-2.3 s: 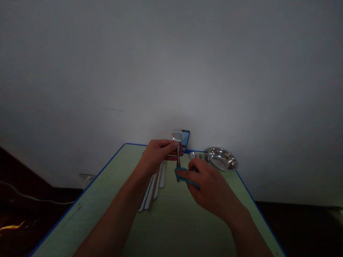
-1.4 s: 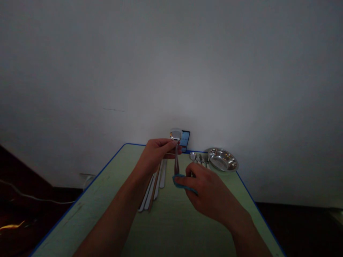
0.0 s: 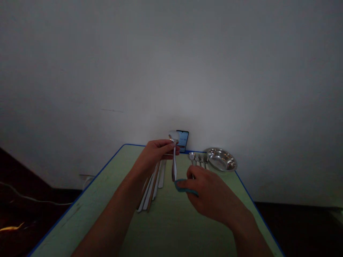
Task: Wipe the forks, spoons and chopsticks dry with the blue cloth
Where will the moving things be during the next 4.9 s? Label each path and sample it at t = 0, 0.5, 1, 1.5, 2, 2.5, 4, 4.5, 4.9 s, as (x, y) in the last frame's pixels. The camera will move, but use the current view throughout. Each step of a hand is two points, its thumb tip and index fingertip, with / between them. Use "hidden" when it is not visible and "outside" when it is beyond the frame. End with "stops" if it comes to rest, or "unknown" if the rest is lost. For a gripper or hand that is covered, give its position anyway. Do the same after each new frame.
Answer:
small steel spoon: (174, 152) (173, 151) (173, 150) (173, 149) (175, 149) (178, 151) (192, 158) (194, 160) (196, 162)
blue cloth: (184, 187) (191, 183) (196, 181) (200, 179) (203, 177) (208, 176) (245, 163) (252, 162) (252, 161)
left hand: (177, 145)/(178, 145) (177, 144)/(177, 143) (177, 144)/(175, 142) (174, 142)/(175, 142) (174, 145)/(176, 144) (177, 146)/(179, 145) (195, 153)/(192, 155) (193, 153)/(193, 154) (196, 154)/(195, 155)
right hand: (191, 191)/(181, 190) (197, 185)/(185, 183) (200, 184)/(188, 179) (204, 181)/(192, 176) (206, 179)/(194, 174) (211, 178)/(199, 172) (242, 165)/(233, 155) (249, 164)/(240, 154) (249, 163)/(240, 154)

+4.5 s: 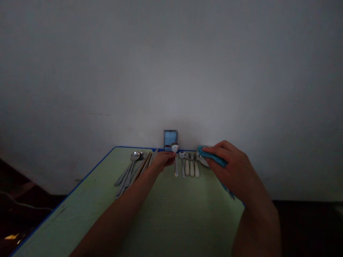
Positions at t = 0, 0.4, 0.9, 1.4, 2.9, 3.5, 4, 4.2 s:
small steel spoon: (176, 159) (179, 161) (182, 163) stops
left hand: (175, 152)/(176, 153) (179, 153)/(179, 154) (182, 156)/(182, 156) stops

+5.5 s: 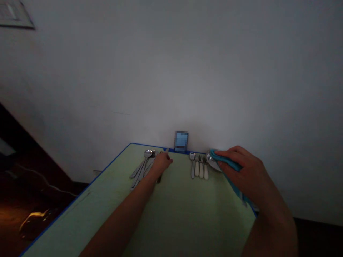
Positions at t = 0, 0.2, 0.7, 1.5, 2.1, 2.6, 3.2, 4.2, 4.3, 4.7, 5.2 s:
blue cloth: (224, 160) (222, 160) (217, 160) (215, 159) (215, 159) (213, 156) (200, 150) (204, 148) (204, 148) (205, 148) (209, 146)
wooden chopstick: (156, 173) (156, 173) (156, 173) (154, 176) (160, 175) (172, 169) (177, 164) (171, 166) (171, 166) (170, 166) (165, 166)
left hand: (172, 161)/(170, 159) (166, 163)/(163, 160) (158, 167)/(155, 164) (159, 166)/(157, 164) (167, 162)/(165, 164) (180, 157)/(178, 161) (189, 152)/(186, 155) (185, 154)/(189, 155) (184, 155)/(189, 155) (183, 156)/(187, 156) (180, 157)/(185, 159)
right hand: (221, 161)/(214, 154) (218, 162)/(212, 154) (214, 163)/(207, 155) (211, 161)/(206, 153) (212, 161)/(205, 153) (210, 157)/(204, 150) (201, 151)/(195, 143) (204, 151)/(199, 142) (205, 151)/(200, 141) (206, 150)/(201, 140) (209, 149)/(206, 138)

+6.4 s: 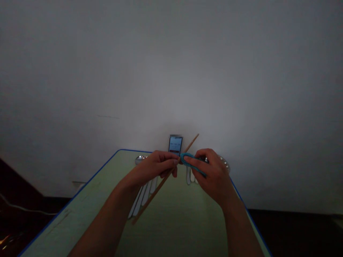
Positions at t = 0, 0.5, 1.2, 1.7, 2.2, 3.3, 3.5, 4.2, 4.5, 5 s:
blue cloth: (191, 163) (194, 161) (200, 157) (203, 156) (196, 162) (194, 164) (195, 163) (201, 158) (203, 156) (199, 159)
wooden chopstick: (166, 178) (166, 180) (163, 185) (161, 187) (165, 183) (164, 183) (164, 184) (161, 189) (160, 191) (160, 188)
left hand: (179, 162)/(182, 170) (178, 166)/(183, 169) (175, 172)/(181, 174) (174, 174)/(180, 177) (176, 168)/(181, 171) (178, 167)/(183, 172) (178, 168)/(183, 173) (177, 173)/(182, 178) (176, 174)/(181, 180) (176, 169)/(181, 178)
right hand: (194, 166)/(185, 158) (196, 165)/(188, 155) (200, 160)/(195, 150) (204, 159)/(199, 148) (198, 164)/(191, 154) (196, 166)/(187, 157) (197, 166)/(188, 156) (201, 161)/(195, 151) (204, 159)/(199, 148) (200, 162)/(194, 152)

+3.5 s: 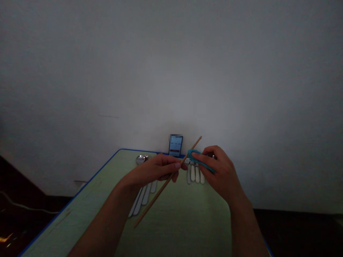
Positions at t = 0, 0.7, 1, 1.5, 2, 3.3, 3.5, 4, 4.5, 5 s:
blue cloth: (199, 161) (205, 156) (207, 154) (204, 157) (195, 163) (203, 157) (204, 156) (205, 155) (208, 153) (199, 160)
wooden chopstick: (168, 181) (165, 187) (164, 189) (165, 186) (167, 183) (165, 186) (163, 187) (161, 187) (160, 188) (164, 185)
left hand: (182, 166)/(187, 171) (181, 170)/(186, 176) (180, 172)/(185, 178) (180, 167)/(185, 176) (181, 161)/(187, 169) (180, 167)/(184, 178) (179, 168)/(184, 179) (178, 166)/(183, 179) (178, 170)/(183, 177) (180, 164)/(186, 169)
right hand: (201, 163)/(193, 154) (205, 158)/(199, 149) (208, 157)/(203, 146) (204, 160)/(198, 149) (198, 166)/(189, 159) (204, 160)/(197, 150) (204, 159)/(199, 149) (206, 158)/(201, 147) (208, 157)/(203, 145) (202, 163)/(193, 154)

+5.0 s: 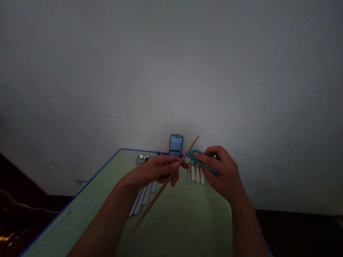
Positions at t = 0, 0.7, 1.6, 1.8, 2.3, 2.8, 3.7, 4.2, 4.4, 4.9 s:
blue cloth: (200, 161) (199, 161) (205, 156) (208, 153) (198, 160) (193, 161) (186, 165) (183, 167) (181, 168) (179, 172)
wooden chopstick: (165, 186) (166, 184) (163, 186) (164, 187) (176, 169) (172, 172) (171, 172) (170, 169) stops
left hand: (181, 164)/(187, 169) (182, 164)/(189, 169) (180, 168)/(187, 175) (180, 169)/(187, 176) (179, 161)/(183, 168) (180, 157)/(183, 159) (177, 158)/(183, 156) (176, 156)/(181, 153) (175, 155)/(180, 153) (173, 154)/(178, 153)
right hand: (203, 164)/(195, 154) (203, 164)/(193, 154) (205, 159)/(200, 148) (208, 157)/(204, 145) (200, 161)/(193, 150) (196, 164)/(187, 152) (189, 167)/(180, 157) (185, 170)/(176, 160) (184, 172)/(174, 163) (181, 175)/(171, 167)

